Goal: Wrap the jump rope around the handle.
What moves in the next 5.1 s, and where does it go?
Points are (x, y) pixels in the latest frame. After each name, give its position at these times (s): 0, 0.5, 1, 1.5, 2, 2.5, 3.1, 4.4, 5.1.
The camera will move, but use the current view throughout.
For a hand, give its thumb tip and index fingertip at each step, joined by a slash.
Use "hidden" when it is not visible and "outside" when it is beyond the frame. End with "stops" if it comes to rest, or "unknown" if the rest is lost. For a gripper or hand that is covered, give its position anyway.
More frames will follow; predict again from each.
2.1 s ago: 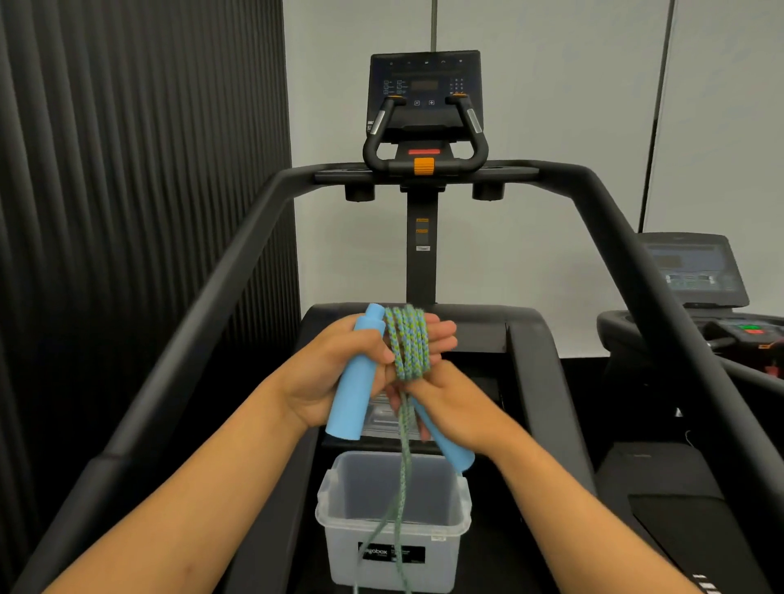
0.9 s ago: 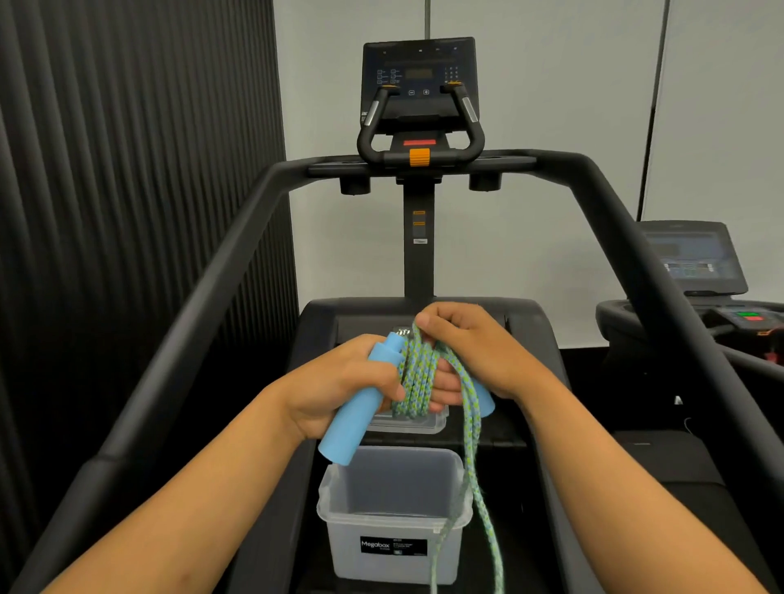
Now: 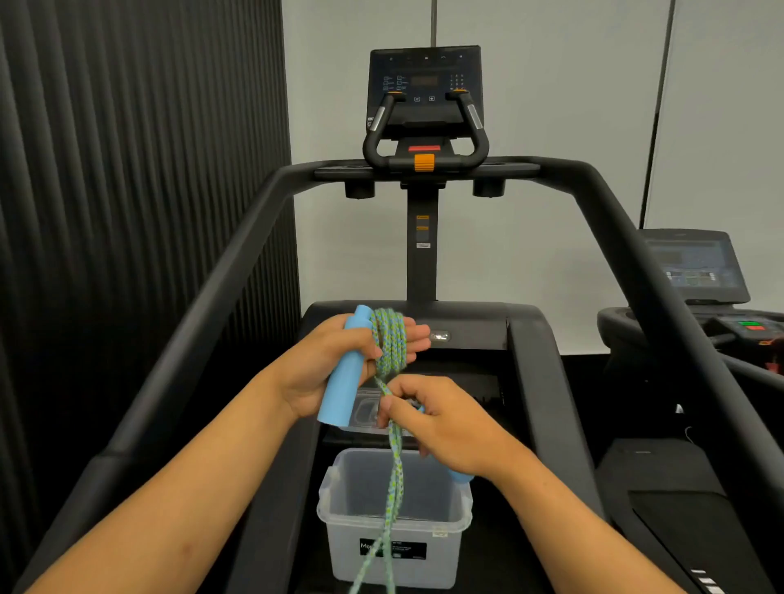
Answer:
green jump rope with blue handles: (385, 363) (399, 385) (415, 391) (389, 368) (417, 398) (410, 375) (376, 356) (403, 390) (396, 407)
left hand: (383, 355)/(417, 327) (387, 405)/(422, 383) (411, 409)/(427, 401) (390, 362)/(414, 333) (407, 420)/(435, 408) (414, 379)/(445, 361) (377, 358)/(405, 335) (405, 398)/(434, 377) (392, 430)/(429, 415)
right hand: (381, 394)/(384, 420) (423, 325)/(430, 347) (419, 356)/(417, 374) (389, 413)/(394, 439) (431, 321)/(430, 340) (423, 372)/(407, 376) (390, 387)/(399, 411) (432, 328)/(419, 336) (462, 292)/(456, 293)

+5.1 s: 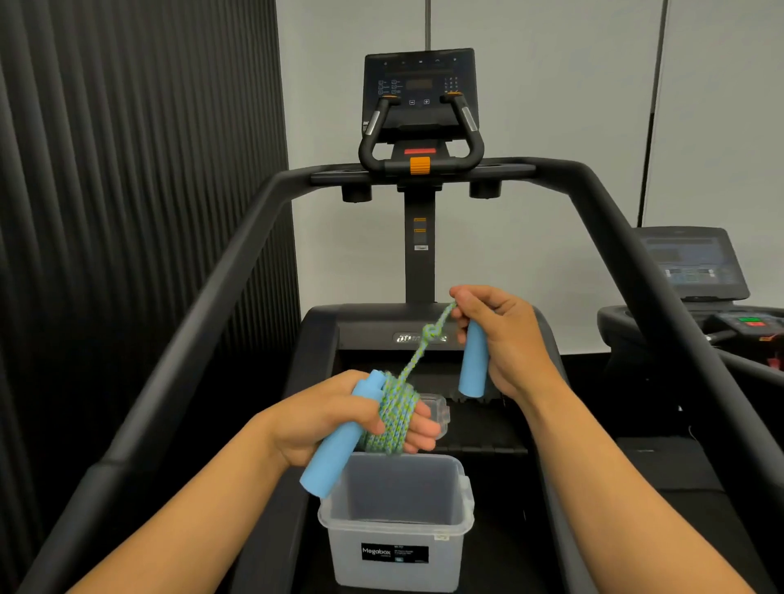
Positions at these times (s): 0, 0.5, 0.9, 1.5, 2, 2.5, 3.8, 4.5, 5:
green jump rope with blue handles: (392, 410) (394, 386) (384, 384) (401, 379) (396, 367) (388, 375) (392, 395) (376, 392) (379, 403)
left hand: (388, 433)/(425, 418) (396, 384)/(430, 364) (384, 367)/(415, 343) (405, 378)/(443, 352) (401, 352)/(444, 327) (387, 357)/(414, 333) (399, 408)/(431, 388) (381, 368)/(413, 375) (398, 385)/(404, 393)
right hand: (456, 294)/(450, 295) (395, 378)/(385, 381) (412, 337)/(395, 348) (419, 346)/(400, 351) (395, 367)/(396, 393) (389, 411)/(408, 435) (414, 351)/(395, 346) (412, 335)/(406, 383) (372, 381)/(383, 406)

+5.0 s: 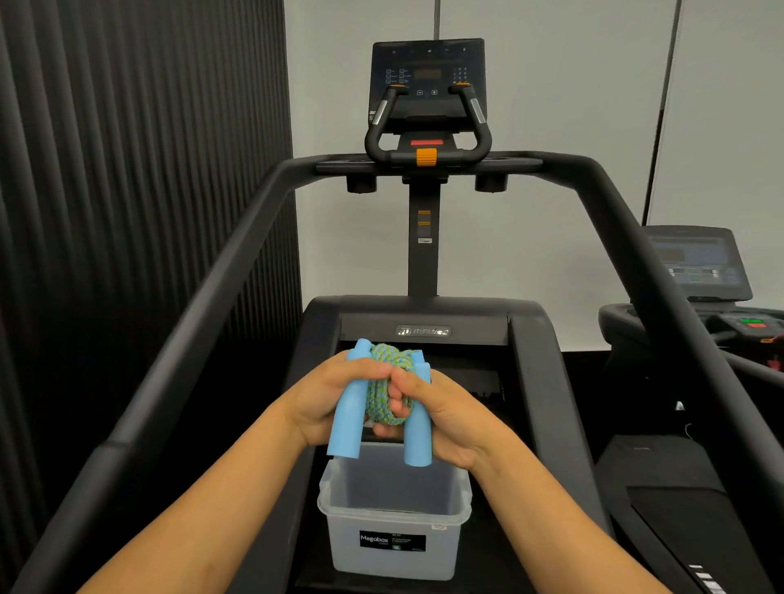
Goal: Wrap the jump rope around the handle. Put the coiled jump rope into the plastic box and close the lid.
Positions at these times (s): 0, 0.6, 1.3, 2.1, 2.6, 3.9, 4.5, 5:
green jump rope with blue handles: (385, 392) (398, 396) (404, 395) (405, 404) (423, 417) (392, 433) (402, 482) (399, 511)
left hand: (404, 375)/(409, 382) (415, 383)/(418, 389) (407, 360)/(411, 378) (410, 394)/(409, 380) (422, 417)/(408, 410) (391, 432)/(388, 435) (402, 483)/(399, 485) (395, 511)/(387, 514)
right hand: (378, 370)/(388, 395) (388, 378)/(392, 398) (400, 360)/(395, 386) (400, 383)/(388, 385) (420, 407)/(408, 402) (398, 432)/(398, 434) (407, 484)/(408, 486) (400, 507)/(407, 515)

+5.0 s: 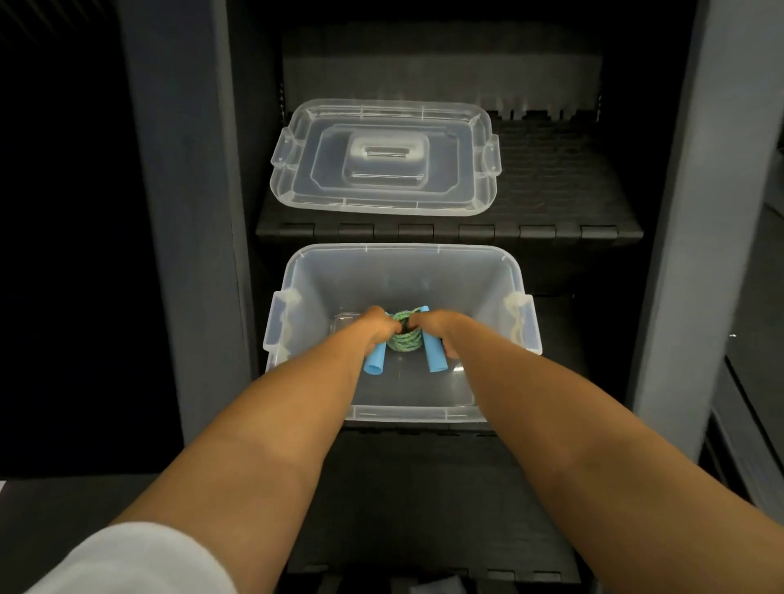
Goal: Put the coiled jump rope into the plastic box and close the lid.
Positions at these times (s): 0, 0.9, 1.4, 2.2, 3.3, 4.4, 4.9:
green jump rope with blue handles: (405, 336) (406, 341) (406, 342) (405, 348) (406, 356) stops
clear plastic box lid: (386, 158) (386, 158) (386, 158) (386, 158) (386, 158) (387, 186) (387, 213)
left hand: (399, 328)/(387, 325) (396, 334)/(383, 325) (394, 333)/(381, 323) (400, 328)/(370, 327) (272, 301)/(281, 330) (286, 288)/(274, 272) (277, 234)/(209, 168)
right hand: (407, 323)/(417, 331) (411, 339)/(427, 333) (410, 334)/(430, 333) (403, 323)/(429, 325) (530, 304)/(521, 317) (448, 245)/(451, 239) (502, 235)/(502, 207)

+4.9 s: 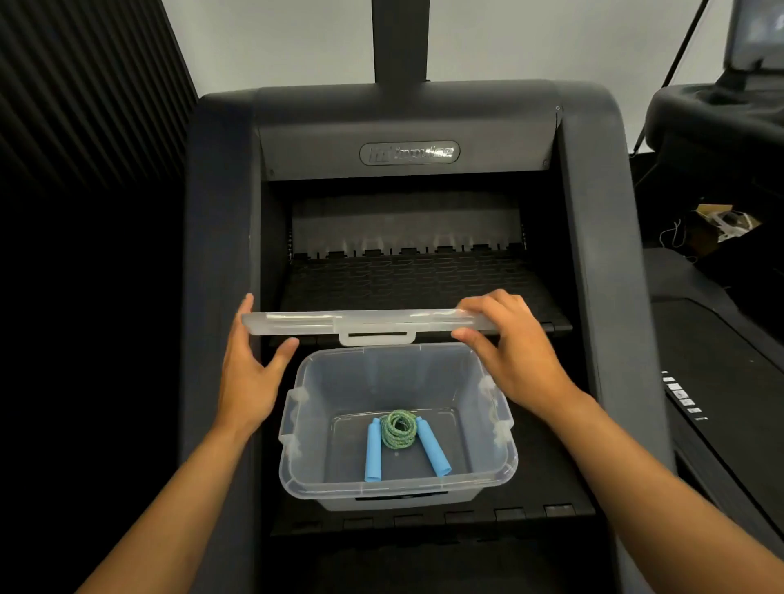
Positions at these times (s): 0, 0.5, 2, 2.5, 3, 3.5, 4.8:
clear plastic box lid: (374, 323) (397, 333) (398, 418) stops
left hand: (294, 341)/(249, 297) (274, 334)/(256, 319) (306, 380)/(303, 407) (288, 384)/(302, 413) (299, 383)/(308, 407) (316, 409)/(297, 396) (313, 400)/(304, 395)
right hand: (457, 330)/(455, 312) (519, 307)/(522, 267) (483, 369)/(483, 355) (493, 374)/(488, 369) (495, 374)/(468, 394) (486, 387)/(496, 368) (477, 391)/(491, 363)

